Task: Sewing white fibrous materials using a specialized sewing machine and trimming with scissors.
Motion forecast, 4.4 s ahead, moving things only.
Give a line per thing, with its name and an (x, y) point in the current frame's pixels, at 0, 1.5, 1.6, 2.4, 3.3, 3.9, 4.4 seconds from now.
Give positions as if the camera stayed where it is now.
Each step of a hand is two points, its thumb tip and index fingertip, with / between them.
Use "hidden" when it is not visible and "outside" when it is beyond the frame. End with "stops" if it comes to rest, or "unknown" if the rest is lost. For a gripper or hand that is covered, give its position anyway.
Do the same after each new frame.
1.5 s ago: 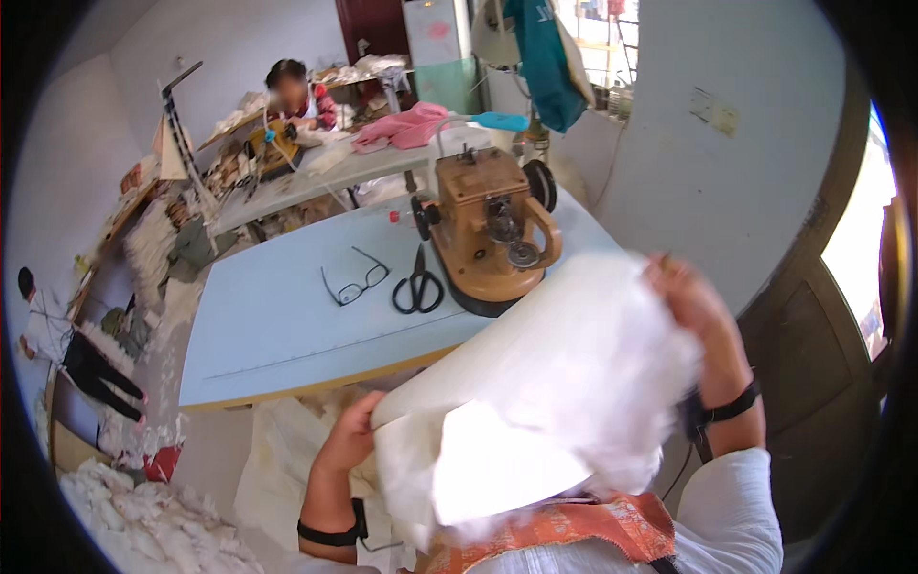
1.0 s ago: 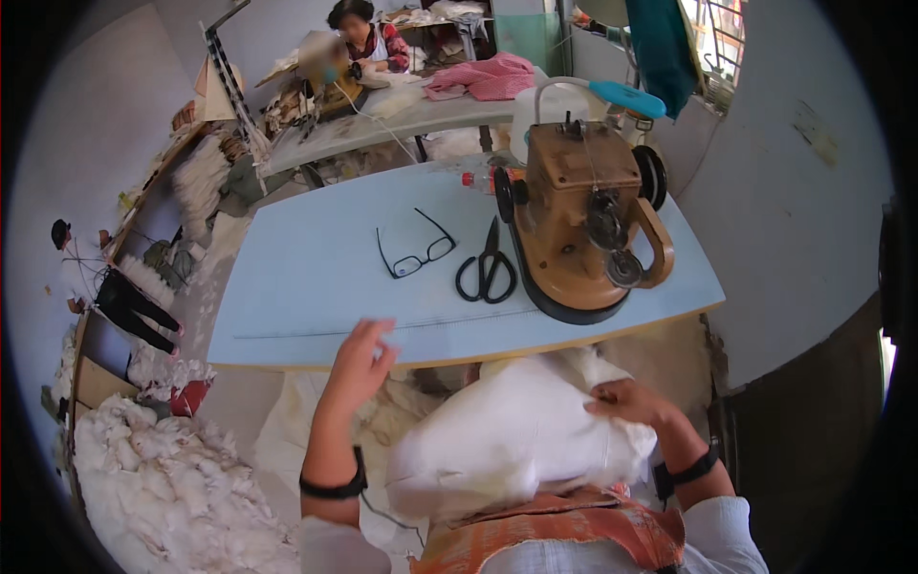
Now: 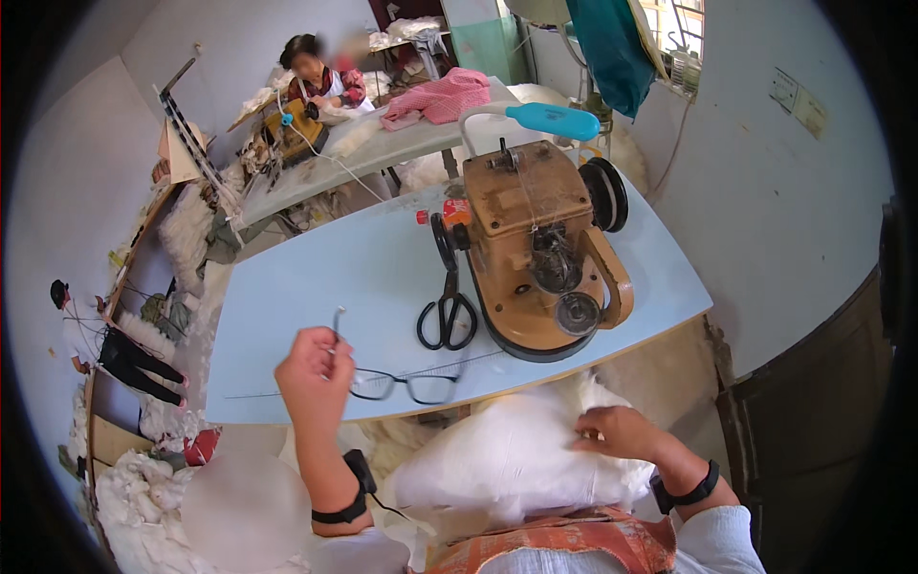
white fur pelt: (514, 456) (540, 457) (540, 457) (543, 453) (551, 444) (571, 434) (540, 451)
left hand: (338, 347)/(334, 344) (330, 568)/(314, 559) (350, 521)/(339, 505) (523, 484)/(515, 437) (516, 446)/(503, 404) (570, 441)/(577, 369) (544, 431)/(543, 396)
right hand: (576, 448)/(582, 430) (731, 521)/(731, 462) (727, 523)/(727, 458) (588, 377)/(586, 380) (568, 444)/(569, 445) (579, 416)/(587, 417) (575, 403)/(563, 386)

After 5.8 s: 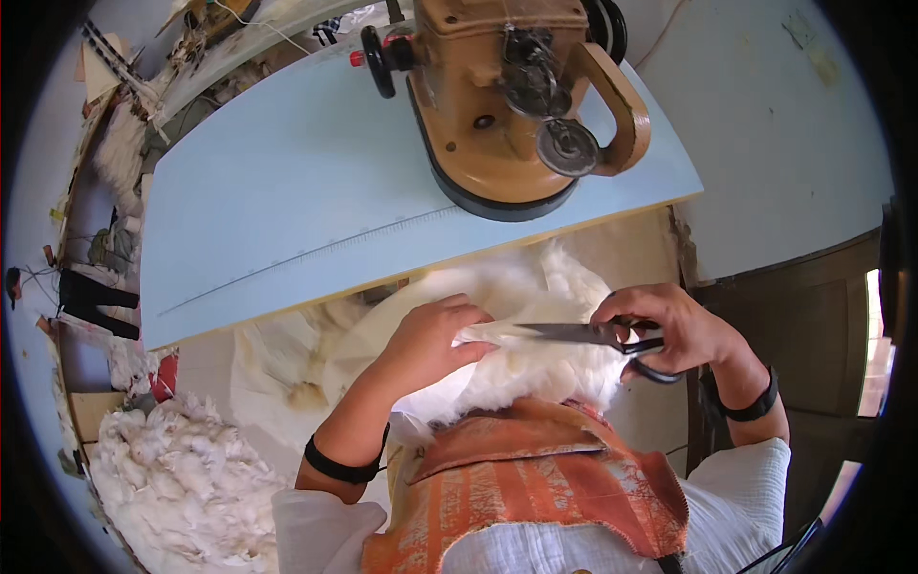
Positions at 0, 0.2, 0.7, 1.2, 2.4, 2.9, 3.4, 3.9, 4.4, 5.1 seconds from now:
black-handled scissors: (610, 336) (595, 338) (593, 336) (588, 333) (593, 330) (592, 330) (589, 331) (586, 337) (582, 322) (377, 219)
left hand: (488, 352)/(488, 322) (495, 356)/(496, 328) (495, 352)/(491, 324) (497, 350)/(494, 320) (501, 346)/(495, 317) (505, 347)/(501, 317) (511, 342)/(501, 311) (508, 345)/(503, 312) (505, 345)/(496, 308) (492, 344)/(466, 283)
right hand: (621, 361)/(596, 300) (606, 361)/(589, 321) (598, 363)/(587, 321) (595, 363)/(586, 319) (594, 360)/(595, 316) (591, 361)/(590, 316) (591, 362)/(589, 318) (583, 365)/(580, 322) (572, 362)/(573, 309) (476, 284)/(454, 253)

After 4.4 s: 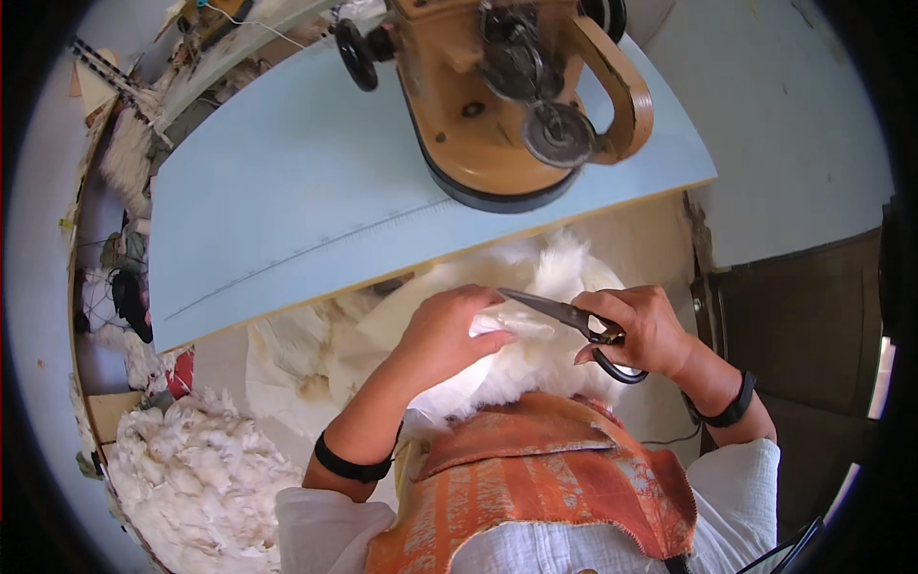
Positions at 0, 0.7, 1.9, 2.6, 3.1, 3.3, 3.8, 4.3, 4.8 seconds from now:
white fur pelt: (509, 349) (503, 345) (536, 338) (547, 342) (544, 329) (541, 314) (535, 272) (533, 257) (533, 261)
black-handled scissors: (585, 321) (370, 216) stops
left hand: (508, 343)/(499, 304) (494, 341)/(467, 279) (508, 319)/(506, 292) (513, 324)/(538, 283) (516, 295)/(534, 259) (516, 255)/(520, 223) (513, 165)/(517, 141) (499, 155)/(493, 137) (499, 152)/(493, 133)
right hand: (576, 362)/(576, 306) (470, 284)/(445, 253) (533, 337)/(536, 306) (544, 310)/(547, 298) (550, 278)/(555, 256) (548, 241)/(553, 222) (563, 158)/(555, 140) (556, 144)/(558, 137) (550, 138)/(556, 133)

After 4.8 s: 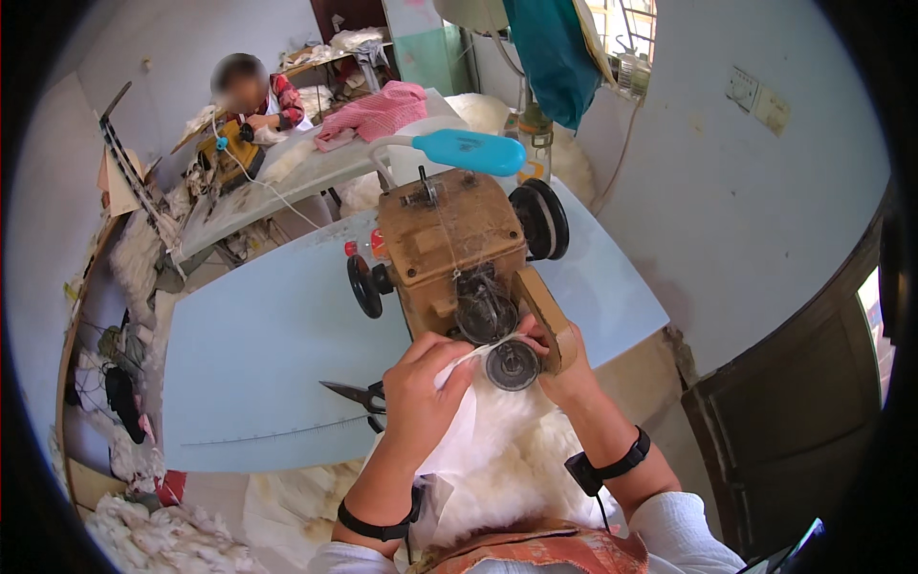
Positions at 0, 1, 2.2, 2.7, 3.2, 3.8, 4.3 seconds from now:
right hand: (512, 339)/(517, 335) (536, 326)/(547, 321) (532, 332)/(541, 333) (540, 328)/(544, 330) (563, 263)/(564, 244) (540, 195)/(544, 187) (532, 187)/(538, 181)

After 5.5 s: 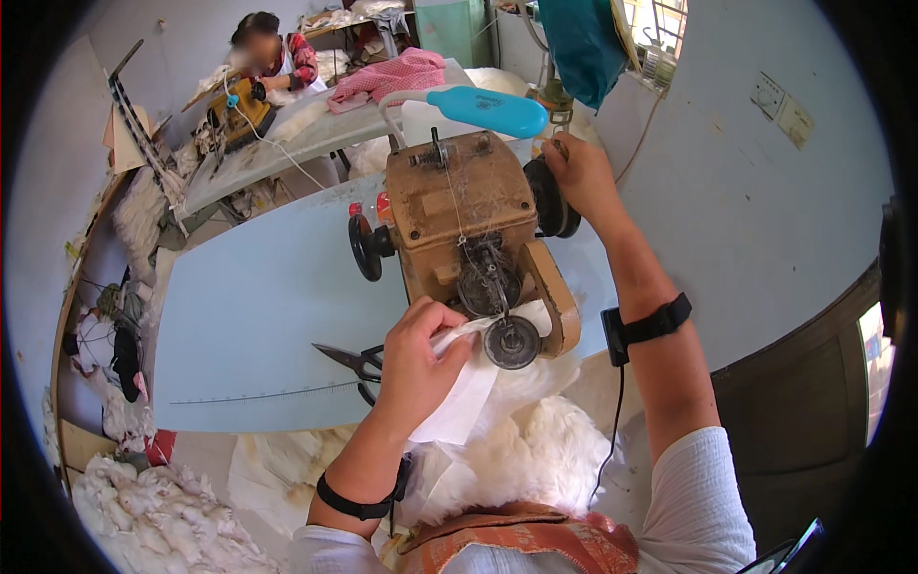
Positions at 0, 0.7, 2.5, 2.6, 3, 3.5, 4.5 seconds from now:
left hand: (463, 341)/(456, 328) (467, 340)/(459, 331) (468, 340)/(460, 329) (469, 340)/(461, 329) (469, 343)/(461, 331) (467, 342)/(459, 330) (476, 365)/(465, 356)
right hand: (545, 146)/(551, 146) (545, 146)/(549, 146) (571, 202)/(586, 214) (572, 205)/(587, 216) (571, 247)/(573, 237) (578, 259)/(576, 250) (534, 353)/(528, 339)

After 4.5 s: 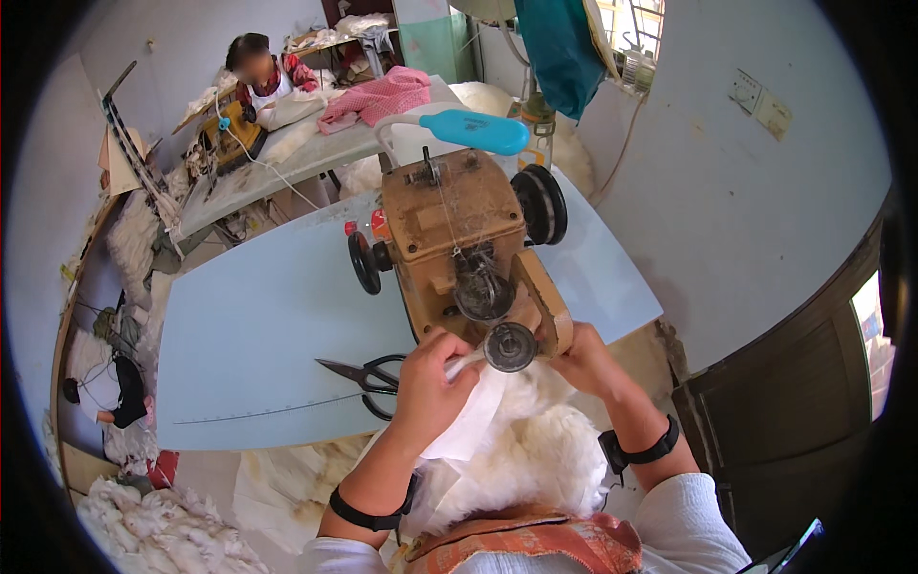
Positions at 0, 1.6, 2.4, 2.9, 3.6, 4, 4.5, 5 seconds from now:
white fur pelt: (505, 433) (502, 450) (518, 459) (499, 445) (492, 418) stops
left hand: (476, 370)/(465, 362) (517, 472)/(519, 460) (480, 435)/(470, 425) (452, 397)/(443, 389) (442, 351)/(432, 340) (439, 349)/(429, 338) (456, 342)/(444, 332) (466, 340)/(456, 329)
right hand: (531, 355)/(525, 342) (426, 198)/(424, 176) (533, 417)/(530, 396) (516, 382)/(517, 372) (514, 322)/(514, 317) (513, 320)/(518, 314) (522, 311)/(538, 311) (537, 308)/(548, 309)

